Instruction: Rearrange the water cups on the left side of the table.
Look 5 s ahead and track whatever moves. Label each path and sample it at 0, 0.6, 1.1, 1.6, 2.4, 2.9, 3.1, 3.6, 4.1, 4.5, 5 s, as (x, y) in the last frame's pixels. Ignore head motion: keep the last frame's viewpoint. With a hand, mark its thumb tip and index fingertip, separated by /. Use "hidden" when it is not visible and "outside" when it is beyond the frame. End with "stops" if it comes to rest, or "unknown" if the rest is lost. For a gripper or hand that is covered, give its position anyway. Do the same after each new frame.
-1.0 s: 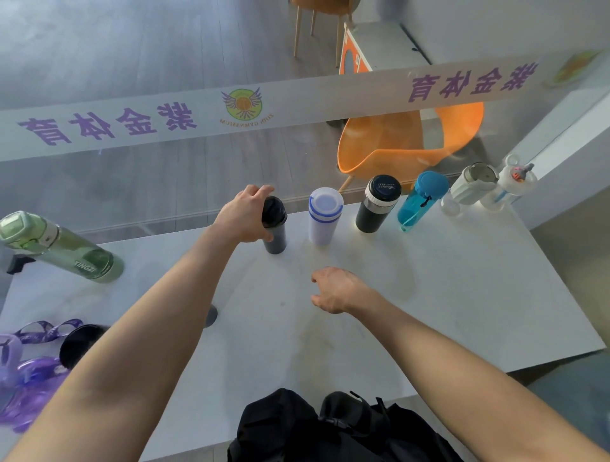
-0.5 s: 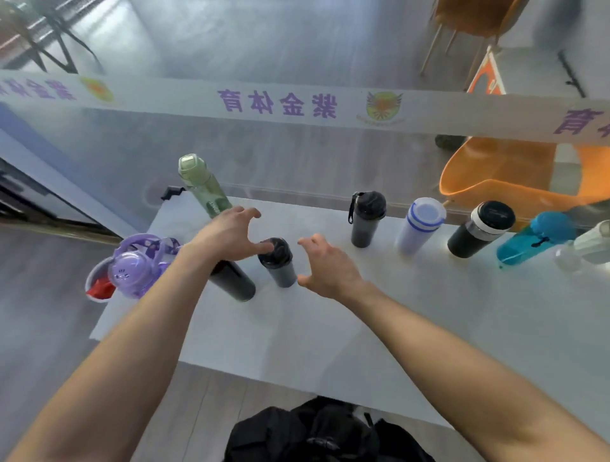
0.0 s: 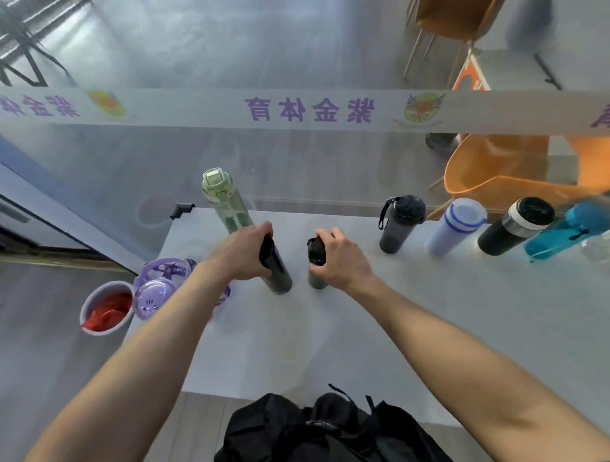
tall black thermos: (274, 266) (292, 217) (300, 215) stops
small dark gray bottle with black lid: (317, 262) (346, 225) (347, 222) (350, 220) (350, 220) (347, 222) (348, 221) (354, 222) stops
green water bottle: (228, 203) (228, 203) (228, 203) (228, 203) (228, 203) (228, 203) (228, 203) (228, 203) (228, 203) (235, 208) (255, 211)
left hand: (267, 275)/(266, 244) (291, 228)/(292, 200) (300, 225)/(302, 197) (298, 220)/(306, 194) (297, 220)/(306, 194) (299, 220)/(309, 193) (302, 224)/(312, 184) (272, 211)/(276, 171) (232, 208)/(219, 160) (237, 212)/(233, 177) (252, 214)/(255, 183)
right hand: (310, 266)/(317, 236) (338, 226)/(349, 204) (335, 229)/(354, 193) (360, 294)/(364, 287) (337, 221)/(365, 186) (339, 222)/(357, 200) (334, 225)/(363, 192) (316, 277)/(322, 264) (287, 281)/(295, 267) (277, 274)/(288, 265) (274, 275)/(287, 264)

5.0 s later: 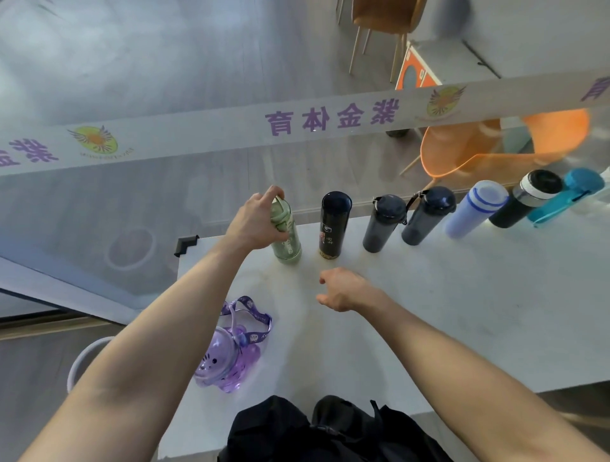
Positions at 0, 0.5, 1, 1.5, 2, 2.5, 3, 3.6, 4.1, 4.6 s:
purple bottle with strap: (226, 357) (226, 357) (226, 357) (226, 357) (229, 346) (231, 333) (228, 283) (225, 256) stops
left hand: (286, 236)/(282, 202) (283, 239)/(283, 201) (283, 238)/(282, 200) (283, 245)/(264, 180) (241, 323)/(215, 307) (231, 367)/(216, 314) (225, 298)/(218, 252) (206, 264)/(217, 224) (205, 265)/(218, 227) (220, 265)/(215, 226)
right hand: (320, 294)/(325, 279) (326, 296)/(331, 285) (321, 299)/(326, 285) (320, 307)/(323, 292) (295, 322)/(293, 302) (285, 325)/(281, 306) (289, 310)/(288, 294) (285, 302)/(286, 289) (289, 304)/(290, 289) (296, 304)/(297, 289)

